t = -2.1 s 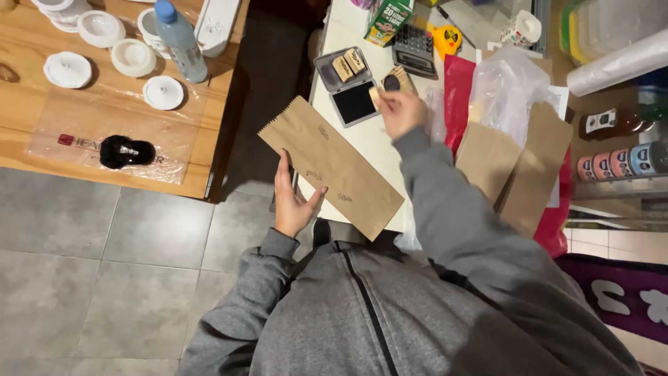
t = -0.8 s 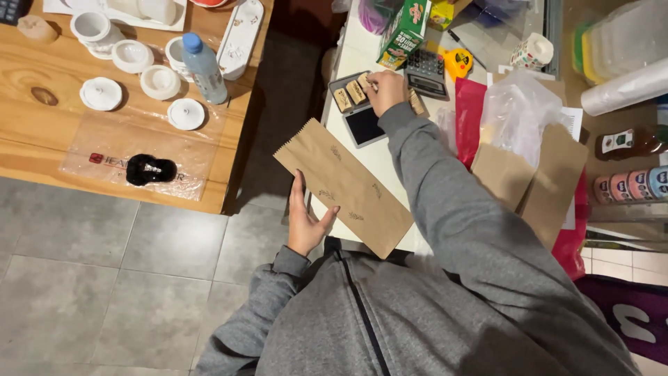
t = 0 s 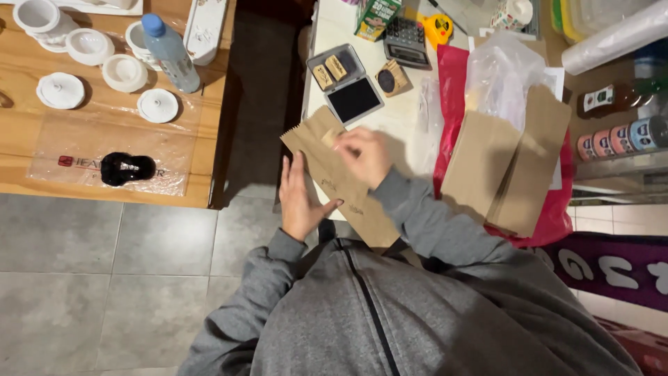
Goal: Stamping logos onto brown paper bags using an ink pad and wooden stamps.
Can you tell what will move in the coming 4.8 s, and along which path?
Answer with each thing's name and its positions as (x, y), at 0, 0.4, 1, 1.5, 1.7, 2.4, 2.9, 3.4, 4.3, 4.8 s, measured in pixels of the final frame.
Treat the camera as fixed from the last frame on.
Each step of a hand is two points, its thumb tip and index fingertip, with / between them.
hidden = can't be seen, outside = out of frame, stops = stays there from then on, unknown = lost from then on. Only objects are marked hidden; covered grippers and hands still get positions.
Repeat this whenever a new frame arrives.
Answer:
brown paper bag: (340, 180) (343, 192) (339, 184) (345, 184) (343, 185) (338, 178) (332, 177) (332, 180) (341, 201) outside
small wooden stamp: (331, 138) (318, 141) (365, 121) (381, 110) (371, 68) (365, 67) stops
large wooden stamp with round rubber face: (390, 78) (390, 78) (390, 78) (390, 78) (390, 79) (389, 82) (355, 99) (358, 106) (382, 109) (392, 92)
left hand: (342, 205)/(299, 152) (342, 208)/(292, 150) (332, 201)/(274, 147) (332, 201)/(275, 150) (330, 200)/(274, 150) (329, 201)/(277, 157) (329, 199)/(278, 154) (309, 185)/(260, 157) (292, 184)/(290, 190) (181, 370)/(181, 358)
right hand: (337, 143)/(336, 142) (323, 146)/(323, 139) (365, 129)/(368, 127) (379, 118)/(384, 115) (368, 74)/(371, 67) (385, 90)/(394, 93) (346, 113)/(353, 97) (352, 117)/(358, 106) (384, 110)/(378, 106) (399, 81)/(399, 84)

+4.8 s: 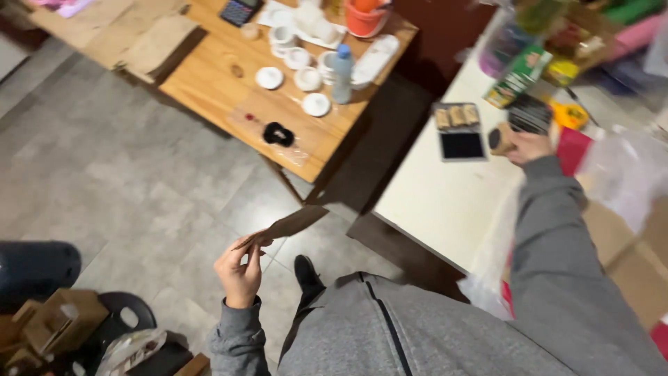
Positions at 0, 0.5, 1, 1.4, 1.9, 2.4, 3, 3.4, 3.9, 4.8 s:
brown paper bag: (284, 227) (142, 184) (104, 76) (157, 22) outside outside hidden hidden hidden hidden
brown paper bag: (639, 282) (639, 282) (639, 282) (639, 282) (639, 282) (639, 282) (639, 282) (639, 282) (639, 282) (667, 269)
large wooden stamp with round rubber face: (501, 139) hidden hidden hidden hidden hidden (518, 116) stops
left hand: (258, 242)/(263, 233) (169, 219)/(169, 207) (96, 105)/(88, 94) (64, 74)/(72, 80) (137, 60)/(157, 77) (211, 107)/(226, 117) (323, 206)/(332, 215) (414, 237)/(417, 246) (448, 224)/(457, 229) (471, 265)/(476, 262)
right hand: (511, 134)/(511, 137) (349, 125)/(351, 122) (209, 117)/(200, 112) (212, 59)/(218, 61) (187, 83)/(200, 84) (216, 203)/(225, 205) (297, 269)/(304, 269) (438, 305)/(441, 309) (574, 315)/(602, 290) outside

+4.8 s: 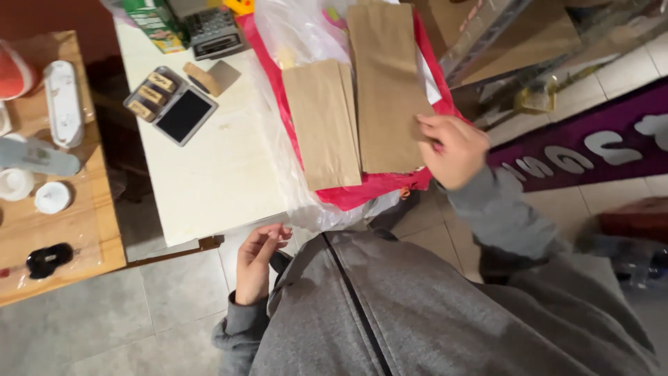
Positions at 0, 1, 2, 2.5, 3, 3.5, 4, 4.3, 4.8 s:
brown paper bag: (388, 89) (204, 196) (209, 189) (203, 184) (204, 186) (185, 178) (182, 173) (189, 175) (196, 178)
small wooden stamp: (141, 110) (141, 110) (142, 94) (175, 101) (170, 146) (183, 104) (202, 208) (140, 109) (123, 106)
left hand: (276, 234)/(281, 225) (120, 225)/(132, 208) (201, 205)/(150, 189) (197, 202)/(143, 188) (196, 200)/(146, 186) (169, 197)/(129, 183) (169, 191)/(128, 179) (179, 196)/(135, 182) (182, 198)/(141, 186)
right hand: (418, 133)/(419, 133) (245, 226)/(231, 230) (163, 102)/(161, 93) (193, 109)/(190, 103) (192, 148)/(185, 143) (200, 109)/(197, 102) (222, 208)/(222, 210) (156, 114)/(157, 109) (168, 77)/(165, 71)

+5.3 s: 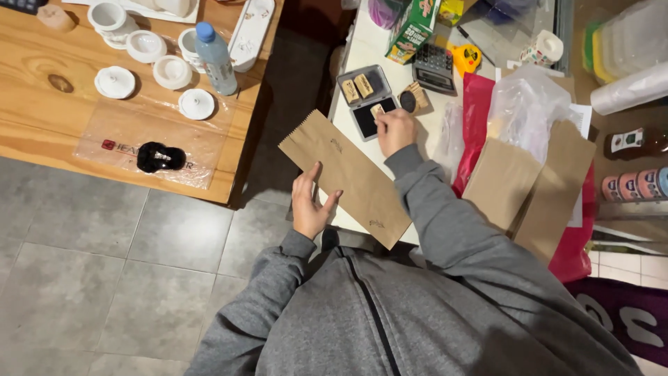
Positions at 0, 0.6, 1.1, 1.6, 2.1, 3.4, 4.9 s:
brown paper bag: (345, 179) (341, 176) (347, 180) (349, 183) (339, 166) (351, 180) (348, 173)
small wooden stamp: (363, 86) (363, 86) (363, 86) (363, 86) (363, 86) (381, 114) (404, 191)
small wooden stamp: (377, 111) (368, 168) (381, 109) (364, 124) (325, 172) (379, 77) (379, 77)
left hand: (341, 192)/(318, 162) (350, 201)/(311, 155) (351, 205)/(305, 155) (353, 208)/(302, 153) (351, 208)/(300, 154) (336, 185)/(300, 153) (336, 184)/(297, 157)
right hand: (376, 123)/(377, 118) (369, 178)/(369, 174) (383, 119)/(384, 113) (370, 133)/(369, 131) (330, 180)/(327, 179) (382, 123)/(385, 120) (405, 200)/(404, 200)

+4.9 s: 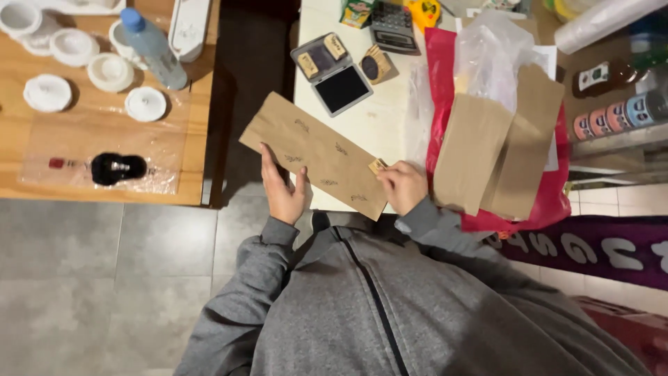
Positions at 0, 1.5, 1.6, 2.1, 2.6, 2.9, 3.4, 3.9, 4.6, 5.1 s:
brown paper bag: (317, 156) (319, 163) (317, 164) (315, 162) (307, 151) (311, 150) (255, 241) (168, 356) outside outside
small wooden stamp: (378, 167) (327, 60) stops
large wooden stamp with round rubber face: (374, 64) (343, 87) (343, 90) (337, 114) (318, 162) (319, 163) (385, 80) hidden hidden hidden
left hand: (307, 169)/(261, 145) (308, 172)/(264, 145) (307, 173)/(264, 145) (296, 168)/(267, 145) (299, 171)/(256, 148) (290, 168)/(261, 150) (220, 267)/(213, 275) outside outside outside
right hand: (379, 176)/(378, 176) (336, 100)/(344, 84) (337, 100)/(345, 88) (331, 125)/(339, 111) (315, 177)/(316, 159) (318, 179)/(318, 158) (388, 67)/(387, 67) (345, 84)/(340, 76) (32, 254)/(37, 254) outside

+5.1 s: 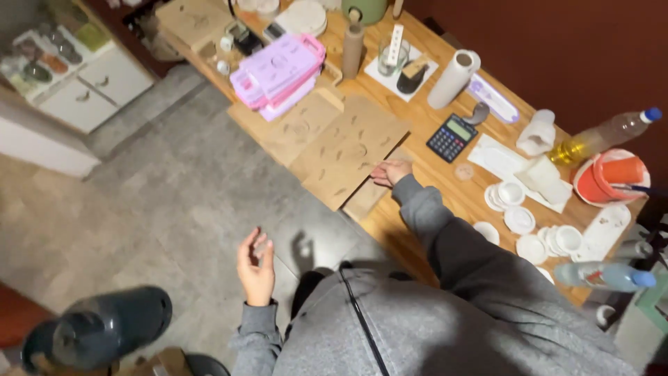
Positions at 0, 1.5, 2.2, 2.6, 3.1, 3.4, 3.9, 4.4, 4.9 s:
left hand: (270, 244)/(257, 231) outside outside outside outside outside outside outside outside
right hand: (381, 164)/(380, 164) outside outside outside outside outside outside outside outside

